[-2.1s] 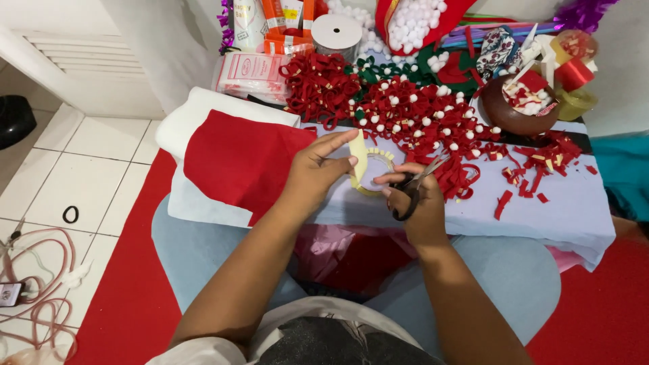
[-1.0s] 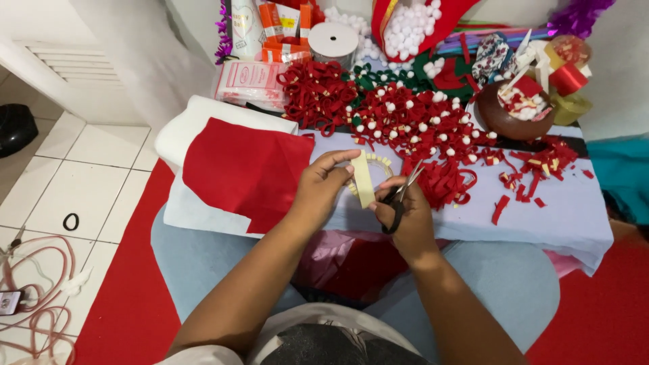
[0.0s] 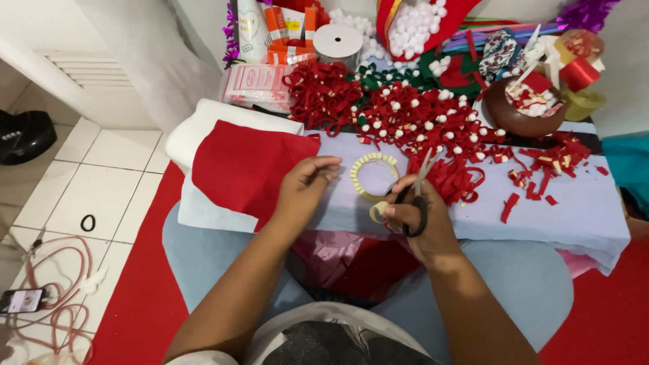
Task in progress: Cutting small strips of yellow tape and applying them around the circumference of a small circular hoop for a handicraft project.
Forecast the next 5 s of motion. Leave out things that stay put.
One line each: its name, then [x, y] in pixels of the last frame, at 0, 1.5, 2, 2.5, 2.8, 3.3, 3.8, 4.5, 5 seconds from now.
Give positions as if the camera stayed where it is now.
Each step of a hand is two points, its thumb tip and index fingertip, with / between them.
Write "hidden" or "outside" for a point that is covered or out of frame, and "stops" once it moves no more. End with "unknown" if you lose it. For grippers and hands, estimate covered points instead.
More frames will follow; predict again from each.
black-handled scissors: [418, 193] [407, 194] [397, 196] [398, 197] [404, 198] [390, 213] [400, 200] [393, 202] [463, 210]
yellow tape strip: [378, 212] [364, 197] [363, 192] [363, 195] [361, 187] stops
left hand: [328, 177]/[338, 159] [355, 188]/[354, 181] [363, 198]/[361, 181] [356, 200]/[360, 183] [359, 193]/[352, 170] [369, 198]/[347, 158] [370, 203]/[350, 160] [368, 207]/[350, 161] [363, 208]/[348, 162]
right hand: [383, 209]/[397, 191] [379, 195]/[390, 187] [379, 192]/[382, 192] [373, 200]/[381, 192] [370, 204]/[388, 189] [362, 210]/[379, 197] [368, 203]/[385, 194] [368, 204]/[383, 195] [436, 200]/[459, 197]

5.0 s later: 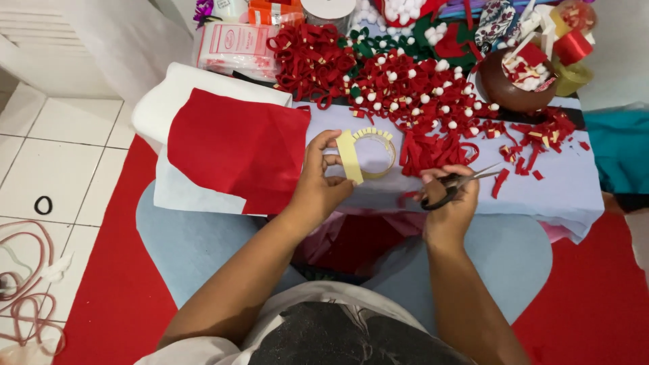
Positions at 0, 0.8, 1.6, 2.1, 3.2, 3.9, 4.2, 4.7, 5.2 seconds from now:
black-handled scissors: [455, 184] [505, 135] [500, 127] [525, 122] [403, 190] [402, 200] [401, 200] stops
yellow tape strip: [350, 157] [379, 177] [425, 145] [424, 144] [354, 188] [359, 202] stops
left hand: [353, 183]/[338, 134] [376, 188]/[379, 151] [418, 144]/[426, 114] [422, 144]/[428, 111] [350, 187]/[361, 158] [356, 202]/[368, 174] [357, 205]/[369, 174] [355, 194]/[365, 175] [356, 197]/[365, 176]
right hand: [428, 174]/[451, 170] [515, 121]/[511, 114] [515, 119]/[494, 108] [544, 115]/[527, 100] [391, 218]/[395, 197] [390, 226]/[391, 206] stops

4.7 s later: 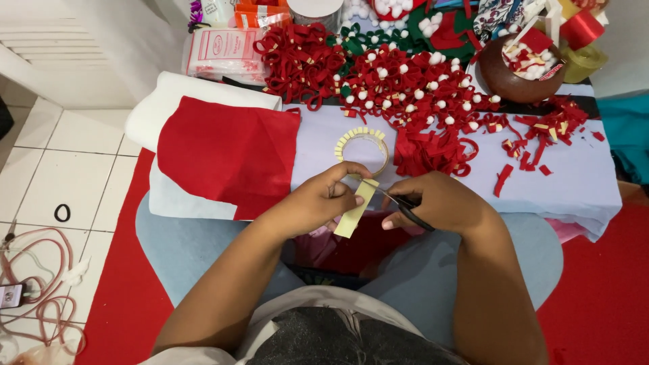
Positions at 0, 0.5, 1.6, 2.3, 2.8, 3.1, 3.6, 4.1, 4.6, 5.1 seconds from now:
black-handled scissors: [400, 204] [398, 205] [397, 202] [394, 183] [393, 183] [391, 183] [391, 184] [393, 171] [375, 193] [360, 204]
yellow tape strip: [355, 208] [354, 209] [346, 215] [343, 208] [343, 207] [342, 206] [339, 205] [336, 180] [325, 148] [335, 148]
left hand: [354, 199]/[364, 178] [354, 203]/[364, 179] [349, 200]/[360, 177] [353, 188]/[363, 143] [352, 187]/[362, 143] [353, 187]/[361, 143] [351, 187]/[360, 145] [332, 161]/[324, 122] [319, 161]/[293, 110] [329, 165]/[306, 115]
right hand: [390, 226]/[390, 209] [388, 231]/[389, 213] [388, 227]/[384, 207] [374, 208]/[378, 185] [373, 202]/[377, 186] [373, 201]/[375, 187] [372, 203]/[373, 188] [378, 189]/[394, 170] [366, 208]/[373, 193] [353, 225]/[359, 208]

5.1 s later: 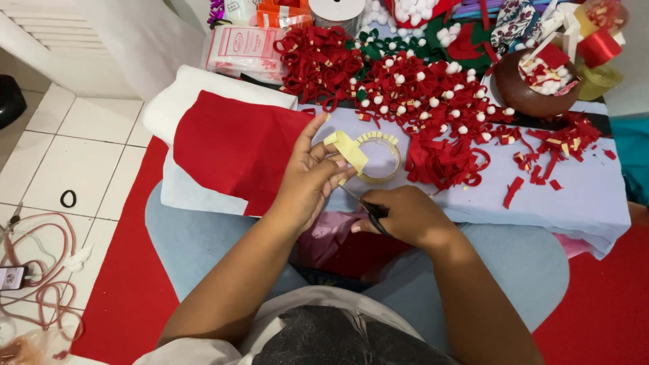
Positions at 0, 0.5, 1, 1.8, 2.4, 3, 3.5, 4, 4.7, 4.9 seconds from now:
black-handled scissors: [368, 208] [366, 213] [401, 177] [401, 178] [407, 191] [401, 189] stops
yellow tape strip: [348, 150] [348, 151] [341, 139] [359, 151] [318, 127] [322, 131] [325, 132] stops
left hand: [341, 167]/[321, 116] [344, 181]/[325, 115] [337, 171]/[313, 117] [356, 191]/[347, 140] [353, 164]/[333, 118] [361, 172]/[339, 120] [362, 173]/[343, 123] stops
right hand: [361, 227]/[367, 211] [357, 238]/[358, 221] [359, 199]/[379, 164] [372, 185]/[390, 172] [381, 198]/[398, 186] [379, 194]/[396, 183] [379, 191]/[395, 182] [378, 187]/[393, 178] stops

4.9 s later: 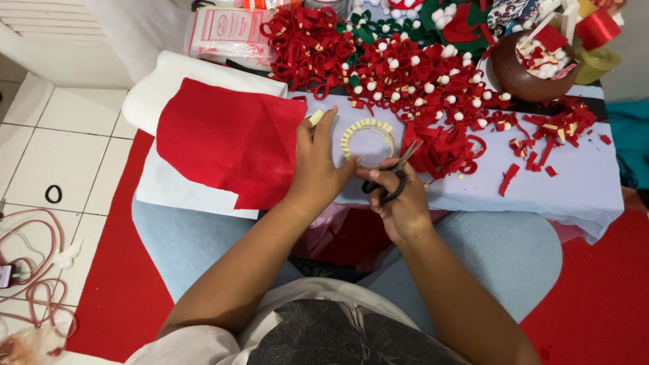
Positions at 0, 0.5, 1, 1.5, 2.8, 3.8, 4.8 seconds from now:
black-handled scissors: [392, 173] [393, 172] [410, 168] [418, 163] [409, 167] [388, 167] [363, 182]
yellow tape strip: [316, 118] [317, 118] [326, 121] [319, 119] [352, 207] [359, 204] [344, 191]
left hand: [357, 160]/[334, 109] [358, 163]/[337, 110] [359, 159]/[346, 113] [339, 145]/[322, 99] [350, 204]/[371, 172] [359, 180]/[361, 179] [340, 170]/[342, 170]
right hand: [372, 171]/[385, 163] [374, 169]/[385, 162] [390, 166]/[398, 162] [392, 161]/[408, 155] [379, 173]/[396, 160] [365, 179]/[370, 159] [366, 172]/[359, 165]

